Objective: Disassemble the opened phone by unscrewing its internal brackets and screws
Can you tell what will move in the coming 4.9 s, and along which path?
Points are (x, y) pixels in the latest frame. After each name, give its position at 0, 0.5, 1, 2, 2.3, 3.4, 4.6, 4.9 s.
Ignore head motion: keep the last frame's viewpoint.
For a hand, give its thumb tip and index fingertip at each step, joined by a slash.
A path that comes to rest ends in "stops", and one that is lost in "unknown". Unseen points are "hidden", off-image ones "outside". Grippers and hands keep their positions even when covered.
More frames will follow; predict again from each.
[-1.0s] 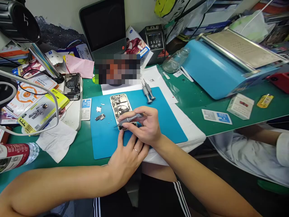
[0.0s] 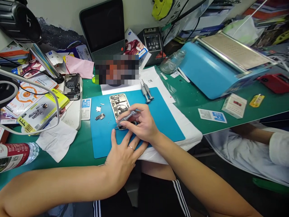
gray precision screwdriver: (127, 118) (127, 116) (127, 115) (127, 115) (126, 116) (128, 113) (132, 111) (133, 111)
right hand: (121, 124)/(128, 111) (121, 123)/(129, 110) (122, 121)/(130, 108) (120, 121)/(128, 109) (120, 121)/(128, 109) (122, 117)/(129, 106) (126, 114)/(134, 104) (126, 115)/(135, 105)

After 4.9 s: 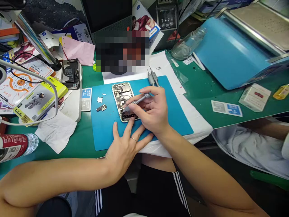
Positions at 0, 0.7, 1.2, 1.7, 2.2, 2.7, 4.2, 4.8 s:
gray precision screwdriver: (137, 101) (144, 96) (143, 97) (144, 97) (141, 99) (138, 102) stops
left hand: (134, 149)/(153, 134) (137, 146)/(151, 132) (139, 148)/(151, 131) (140, 151)/(151, 131) (139, 150)/(150, 131) (139, 149)/(149, 132) stops
right hand: (129, 106)/(140, 94) (136, 101)/(151, 81) (136, 101)/(148, 83) (136, 102)/(148, 84) (135, 103)/(144, 85) (130, 107)/(136, 90) stops

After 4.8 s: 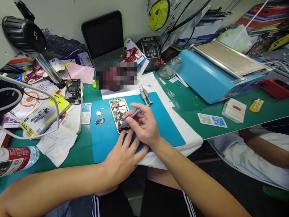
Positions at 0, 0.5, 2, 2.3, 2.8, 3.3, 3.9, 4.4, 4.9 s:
gray precision screwdriver: (131, 116) (131, 116) (132, 116) (132, 116) (132, 116) (132, 117) (129, 119) (128, 120) (126, 121)
right hand: (127, 119)/(130, 106) (127, 119)/(130, 106) (128, 119)/(131, 106) (128, 119)/(131, 106) (128, 119)/(131, 106) (128, 119)/(131, 106) (124, 123)/(128, 108) (123, 125)/(126, 109) (123, 126)/(125, 109)

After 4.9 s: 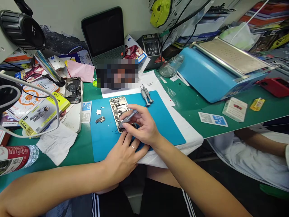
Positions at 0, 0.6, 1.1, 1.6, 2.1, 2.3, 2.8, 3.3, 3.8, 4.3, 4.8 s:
gray precision screwdriver: (127, 119) (125, 119) (125, 119) (138, 110) (146, 107) (145, 109) (140, 111) (140, 110) (139, 111) stops
left hand: (137, 160)/(146, 143) (137, 161)/(146, 143) (138, 160)/(146, 143) (146, 165)/(148, 144) (123, 122)/(117, 118) (126, 126)/(122, 120) (123, 125)/(122, 125) stops
right hand: (123, 125)/(126, 108) (122, 125)/(124, 109) (122, 125)/(124, 109) (133, 114)/(143, 98) (142, 109)/(153, 93) (140, 112)/(151, 95) (136, 114)/(146, 97) (135, 114)/(144, 97) (134, 114)/(144, 98) stops

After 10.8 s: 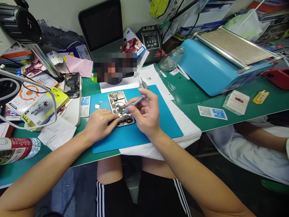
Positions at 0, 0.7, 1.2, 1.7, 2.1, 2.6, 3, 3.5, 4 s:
gray precision screwdriver: (134, 104) (134, 104) (141, 102) (136, 106) (133, 109) (128, 112) (128, 113) (125, 116) (122, 119)
right hand: (129, 108)/(138, 91) (130, 108)/(139, 91) (137, 105)/(151, 86) (132, 110)/(140, 94) (129, 114)/(134, 99) (124, 117)/(127, 104) (124, 117)/(126, 104) (122, 120)/(125, 108) (126, 135)/(120, 114)

